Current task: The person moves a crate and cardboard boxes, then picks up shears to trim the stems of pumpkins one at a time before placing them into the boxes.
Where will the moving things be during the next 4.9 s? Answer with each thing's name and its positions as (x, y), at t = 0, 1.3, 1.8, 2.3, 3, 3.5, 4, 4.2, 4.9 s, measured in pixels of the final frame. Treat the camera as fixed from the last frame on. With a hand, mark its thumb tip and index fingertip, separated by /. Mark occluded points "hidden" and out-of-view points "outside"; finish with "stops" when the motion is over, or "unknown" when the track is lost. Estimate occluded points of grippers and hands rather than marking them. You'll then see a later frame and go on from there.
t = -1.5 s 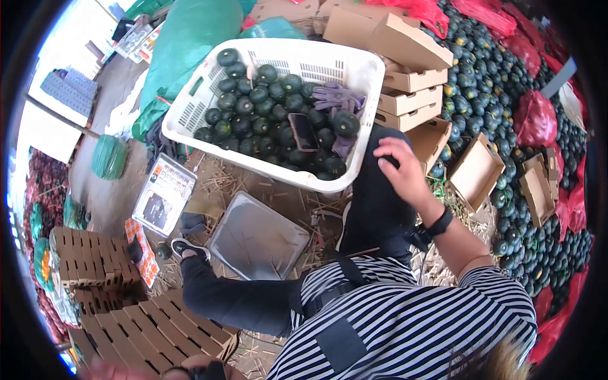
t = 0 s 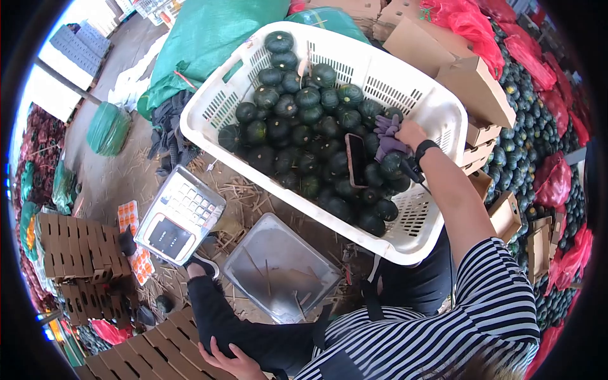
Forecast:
white plastic crate: (323, 141) (323, 141) (323, 141) (323, 141) (323, 141) (325, 149) (327, 152) (320, 151) (343, 137)
purple work gloves: (389, 136) hidden (490, 239) (487, 256) (474, 299) stops
smartphone: (357, 160) hidden hidden (495, 247) hidden hidden hidden hidden hidden

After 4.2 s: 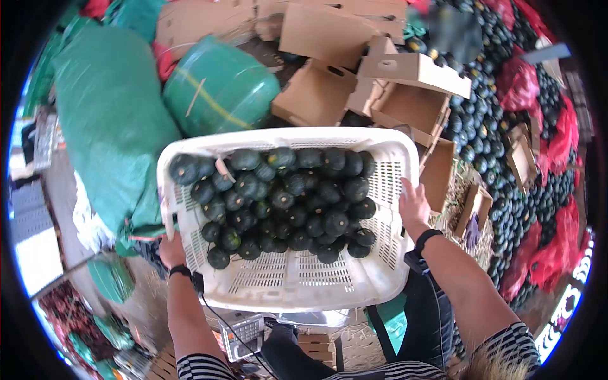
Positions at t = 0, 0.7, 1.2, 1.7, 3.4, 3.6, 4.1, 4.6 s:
white plastic crate: (287, 218) (307, 214) (334, 205) (338, 198) (334, 200) (330, 200) (313, 201) (289, 228)
stack of cardboard boxes: (413, 100) (413, 100) (412, 116) (422, 109) (416, 91) stops
open cardboard box: (437, 174) (437, 174) (437, 174) (437, 174) (421, 93) (438, 88) (439, 165) (439, 165)
left hand: (175, 231)/(170, 237) (335, 205)/(316, 183) (408, 153)/(393, 158) (406, 153)/(389, 156) (410, 150)/(396, 154) (410, 152)/(396, 156) (412, 151)/(400, 155) (380, 163)/(369, 161)
right hand: (403, 196)/(403, 179) (404, 198)/(408, 176) (414, 170)/(420, 166) (434, 171)/(436, 164) (452, 103)/(447, 106) (477, 108)/(469, 103) (394, 228)/(397, 213) (400, 207)/(405, 203)

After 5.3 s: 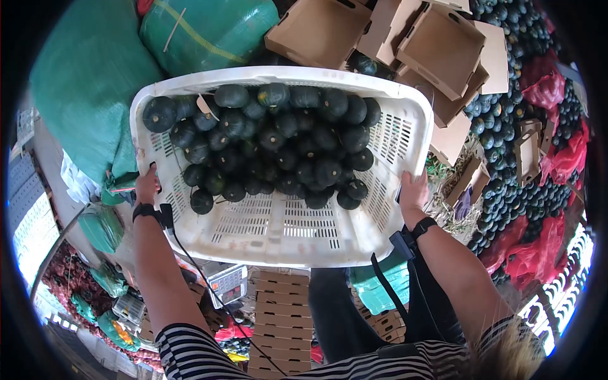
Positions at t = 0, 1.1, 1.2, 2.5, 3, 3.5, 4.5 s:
white plastic crate: (282, 166) (330, 185) (326, 185) (522, 241) (474, 287) (446, 314) (388, 282)
open cardboard box: (449, 138) (447, 134) (446, 134) (485, 57) stops
left hand: (153, 163)/(156, 176) (196, 275)/(203, 295) (197, 279)/(203, 297) (538, 288)/(531, 283) (479, 329)/(447, 317) (266, 346)/(268, 318) (280, 290)/(301, 269)
right hand: (407, 172)/(421, 165) (466, 139)/(467, 144) (467, 137)/(465, 138) (510, 315)/(503, 299) (455, 349)/(453, 331) (419, 364)/(413, 353) (460, 335)/(455, 345)

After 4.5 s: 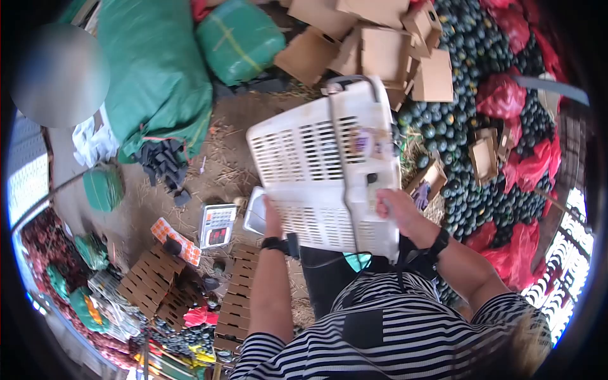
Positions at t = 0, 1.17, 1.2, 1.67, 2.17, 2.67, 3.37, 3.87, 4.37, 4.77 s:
white plastic crate: (328, 171) (350, 133) (356, 125) (421, 86) (412, 119) (436, 144) (391, 151) (352, 156) (353, 177) (350, 170)
left hand: (262, 196)/(277, 191) (273, 212)/(282, 198) (284, 207)/(291, 194) (436, 124)/(431, 136) (355, 177)/(358, 173) (444, 210)/(439, 206) (334, 155)/(317, 155) (263, 208)/(277, 198) (200, 240)/(222, 215) (186, 242)/(207, 211)
right hand: (375, 191)/(377, 205) (404, 119)/(403, 110) (414, 111)/(412, 102) (444, 76)/(443, 74) (441, 114)/(441, 109) (462, 155)/(462, 148) (442, 152)/(441, 149) (402, 164)/(406, 159) (423, 215)/(425, 206) (413, 200)/(413, 194)

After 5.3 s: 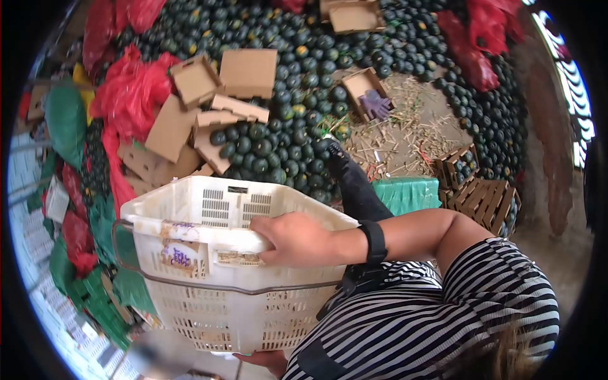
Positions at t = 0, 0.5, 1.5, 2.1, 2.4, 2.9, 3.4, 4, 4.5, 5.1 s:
white plastic crate: (233, 266) (260, 188) (506, 112) (504, 132) stops
green wrapped bundle: (407, 196) (407, 196) (407, 196) (407, 196) (407, 196) (407, 196) (377, 211) (396, 207) (380, 189) (380, 189)
left hand: (230, 352)/(230, 327) (204, 315)/(210, 280) (315, 307)/(307, 303) (429, 88)/(427, 89) (510, 61)/(496, 55) (363, 207)/(360, 217) (409, 189)/(414, 193) (380, 200)/(382, 205) (332, 211)/(331, 214) (325, 197)/(322, 200)
right hand: (268, 251)/(267, 234) (399, 238)/(391, 211) (533, 105)/(535, 104) (475, 85)/(466, 67) (453, 57)/(438, 58) (471, 140)/(471, 147) (489, 135)/(482, 139) (456, 98)/(452, 95) (412, 67)/(414, 69) (384, 20)/(380, 16)

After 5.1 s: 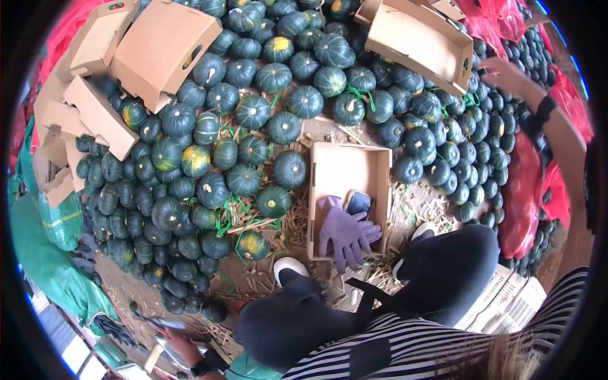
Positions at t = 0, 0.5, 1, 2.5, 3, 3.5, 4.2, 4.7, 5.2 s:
open cardboard box: (419, 44) (419, 44) (419, 44) (419, 44) (419, 44) (419, 44) (493, 173) (477, 181) (477, 181)
pruning shears: (169, 326) (510, 55) (491, 179) (467, 189) (482, 191) (476, 212) (497, 208) (490, 212) (482, 215)
dark green pumpkin: hidden hidden hidden (450, 163) (449, 185) (450, 214) (470, 203) (454, 160) (455, 154)
left hand: (170, 328)/(167, 324) (508, 78)/(499, 90) (415, 114)/(412, 106) (480, 163)/(468, 148) (475, 182)/(466, 171) (491, 174)/(490, 149) (505, 206)/(498, 182) (478, 165)/(480, 154) (470, 140)/(473, 125)
right hand: (487, 79)/(480, 66) (518, 92)/(486, 62) (486, 183)/(482, 175) (464, 200)/(472, 188) (479, 190)/(481, 185) (480, 211)/(467, 200) (497, 208)/(492, 201) (487, 213)/(490, 210) (480, 216)/(482, 212)

